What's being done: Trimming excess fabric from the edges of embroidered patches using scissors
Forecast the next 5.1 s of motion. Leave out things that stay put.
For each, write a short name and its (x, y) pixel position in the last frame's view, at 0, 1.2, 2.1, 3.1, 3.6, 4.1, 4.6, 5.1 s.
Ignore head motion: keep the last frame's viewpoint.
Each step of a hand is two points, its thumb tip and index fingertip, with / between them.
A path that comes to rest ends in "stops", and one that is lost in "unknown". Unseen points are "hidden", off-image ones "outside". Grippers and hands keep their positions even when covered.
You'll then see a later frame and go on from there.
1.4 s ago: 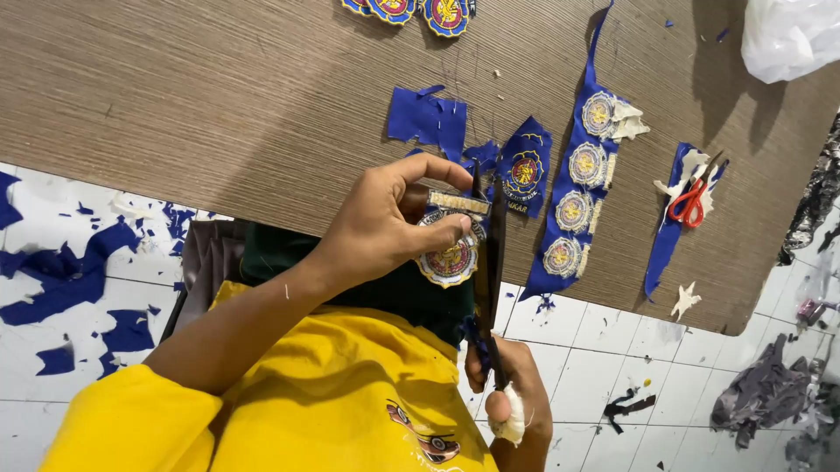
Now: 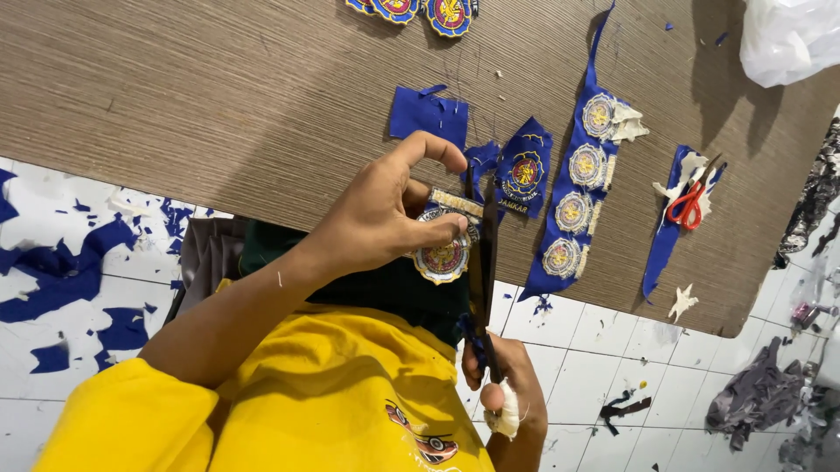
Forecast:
large black tailor scissors: (480, 294) (488, 299) (483, 294) (472, 280) (472, 279) (469, 278) (474, 275) (473, 270)
round embroidered DAMKAR patch: (445, 243) (452, 248) (439, 247) (449, 220) (446, 216) (443, 213) (450, 221) (451, 222)
left hand: (464, 225)/(458, 177) (472, 230)/(443, 187) (458, 232)/(431, 181) (466, 226)/(452, 232) (465, 228)/(454, 229) (453, 220)/(418, 230) (474, 220)/(425, 236) (476, 219)/(424, 237)
right hand: (496, 394)/(471, 374) (507, 399)/(479, 376) (498, 395)/(481, 374) (483, 384)/(457, 358) (475, 385)/(460, 361) (465, 376)/(457, 357) (494, 384)/(455, 353) (486, 376)/(454, 348)

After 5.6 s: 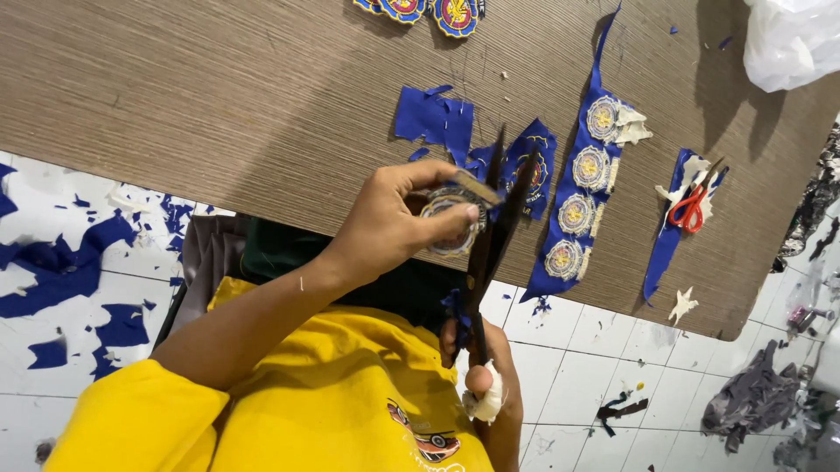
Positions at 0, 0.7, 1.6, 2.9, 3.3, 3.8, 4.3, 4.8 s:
large black tailor scissors: (476, 273) (475, 295) (478, 293) (475, 306) (483, 302) stops
round embroidered DAMKAR patch: (453, 216) (464, 256) (458, 262) (436, 206) (441, 213) stops
left hand: (476, 212)/(477, 195) (479, 221)/(469, 228) (476, 228)/(475, 225) (467, 222)/(460, 192) (466, 235)/(451, 185) (478, 223)/(464, 186) (475, 245)/(461, 188) (469, 239)/(451, 174)
right hand: (492, 379)/(445, 344) (490, 391)/(442, 352) (488, 381)/(456, 358) (497, 403)/(461, 376) (500, 405)/(475, 378) (506, 405)/(474, 377) (506, 403)/(479, 378) (500, 401)/(478, 376)

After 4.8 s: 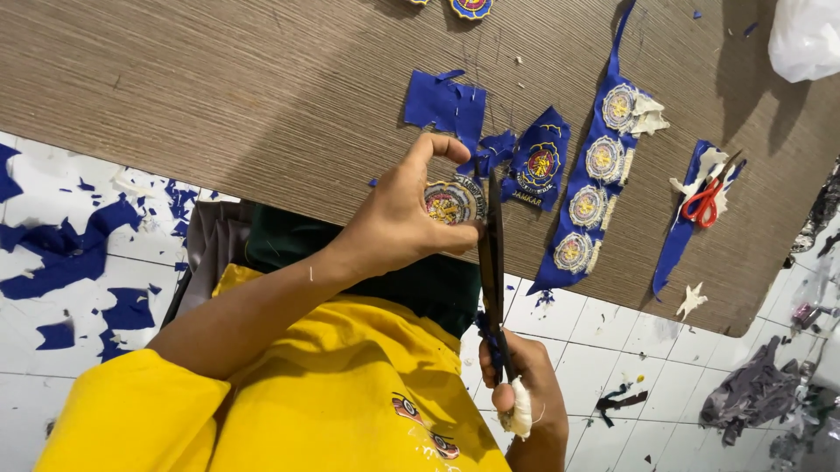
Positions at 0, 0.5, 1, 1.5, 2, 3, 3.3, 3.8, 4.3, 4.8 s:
large black tailor scissors: (493, 291) (493, 290) (493, 290) (532, 279) (662, 237) (702, 241) (635, 230) (549, 287) (539, 289) (547, 301)
round embroidered DAMKAR patch: (454, 205) (453, 203) (451, 201) (450, 180) (481, 218) (481, 227) (485, 220) (467, 216) (474, 221) (477, 206)
left hand: (481, 231)/(464, 163) (481, 233)/(467, 157) (460, 237)/(471, 155) (474, 197)/(475, 176) (502, 231)/(502, 169) (491, 236)/(523, 190) (495, 227)/(512, 200) (490, 209)/(480, 203) (479, 226)/(499, 205) (492, 195)/(500, 177)
right hand: (509, 395)/(485, 368) (507, 393)/(487, 373) (508, 393)/(495, 371) (520, 345)/(509, 339) (518, 257)/(548, 273) (542, 283)/(552, 279) (538, 313)/(535, 294) (511, 357)/(557, 356) (508, 359)/(561, 368) (513, 373)/(566, 379)

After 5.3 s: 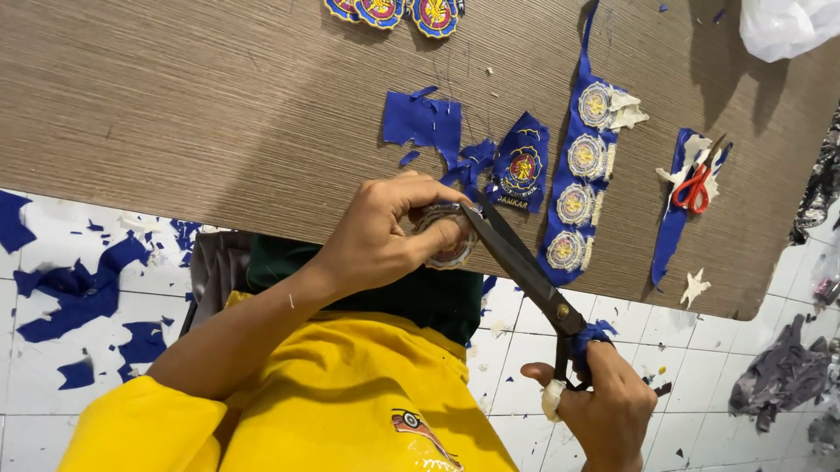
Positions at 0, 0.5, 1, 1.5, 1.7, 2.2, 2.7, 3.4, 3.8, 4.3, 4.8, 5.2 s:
large black tailor scissors: (550, 299) (552, 302) (575, 299) (552, 300) (550, 301) (578, 297) (551, 292) (573, 279) (643, 215) (703, 224) (512, 290) (518, 299)
round embroidered DAMKAR patch: (448, 233) (446, 242) (449, 239) (446, 231) (446, 234) (447, 229) (448, 229) (446, 222) (464, 245) (459, 218) (450, 211) (451, 218)
left hand: (459, 225)/(472, 208) (462, 232)/(475, 219) (465, 229)/(473, 217) (462, 225)/(478, 210) (460, 226)/(476, 209) (459, 222)/(469, 207) (462, 215)/(472, 206) (462, 215)/(477, 141) (496, 248)/(497, 222) (483, 203)/(486, 189) (479, 199)/(452, 179) (484, 194)/(455, 167)
right hand: (523, 367)/(582, 371) (525, 366)/(597, 382) (537, 370)/(596, 378) (526, 369)/(588, 382) (525, 374)/(592, 387) (535, 351)/(598, 382) (522, 349)/(587, 371) (531, 337)/(558, 348) (517, 272)/(530, 283) (586, 275)/(572, 274) (509, 379)/(493, 350) (478, 369)/(516, 357)

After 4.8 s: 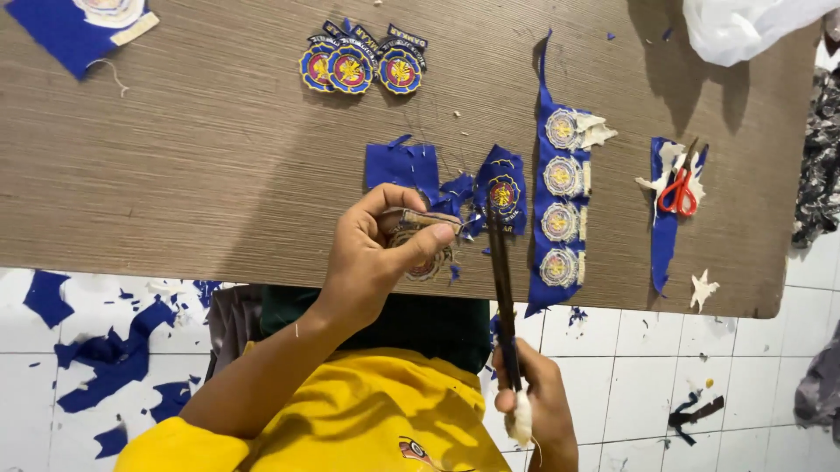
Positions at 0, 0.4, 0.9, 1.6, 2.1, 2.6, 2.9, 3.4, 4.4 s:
large black tailor scissors: (505, 312) (515, 320) (527, 321) (509, 330) (504, 327) (527, 326) (552, 320) (539, 314) (529, 320)
round embroidered DAMKAR patch: (424, 245) (426, 251) (420, 245) (424, 257) (426, 255) (425, 261) (424, 263) (436, 257) (444, 230)
left hand: (448, 231)/(422, 216) (453, 225)/(425, 204) (439, 221)/(428, 182) (451, 241)/(426, 198) (452, 240)/(432, 220) (444, 242)/(438, 185) (432, 235)/(444, 193) (442, 234)/(438, 198) (449, 261)/(460, 250)
right hand: (508, 400)/(496, 374) (483, 394)/(521, 379) (497, 392)/(541, 391) (486, 405)/(511, 389) (495, 405)/(513, 399) (508, 404)/(531, 380) (531, 397)/(562, 377) (515, 380)/(528, 370) (511, 397)/(550, 397)

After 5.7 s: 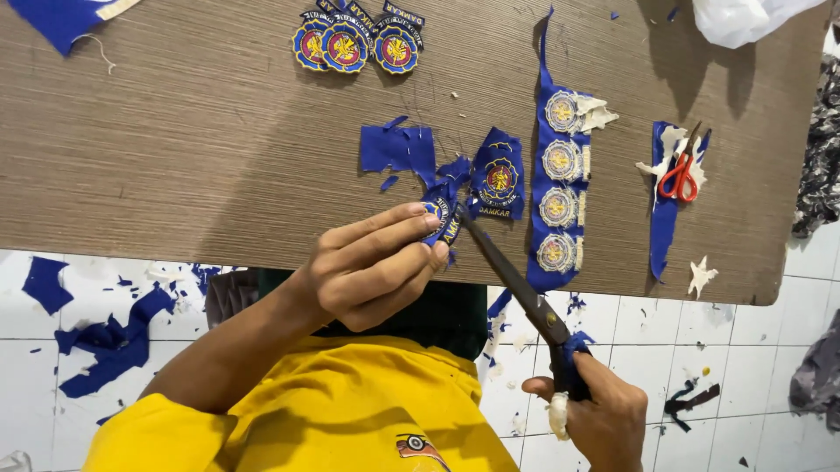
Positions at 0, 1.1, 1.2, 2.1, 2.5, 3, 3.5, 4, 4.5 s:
large black tailor scissors: (541, 312) (580, 202) (579, 203) (475, 325) (468, 317) (469, 314) (473, 311) stops
round embroidered DAMKAR patch: (441, 222) (462, 280) (459, 279) (431, 253) (424, 258) (425, 256) (422, 251) (432, 247) (438, 247)
left hand: (443, 252)/(437, 259) (420, 218)/(446, 241) (444, 244)/(463, 265) (441, 251)/(432, 232) (441, 260)/(431, 235) (441, 253)/(428, 221) (441, 249)/(433, 213) (449, 244)/(445, 208) (456, 247)/(446, 212)
right hand: (524, 384)/(579, 393) (479, 280)/(501, 287) (476, 279)/(499, 285) (512, 415)/(473, 397) (491, 407)/(469, 394) (484, 410)/(475, 396) (489, 405)/(479, 393) (487, 403)/(479, 389) (508, 410)/(479, 388)

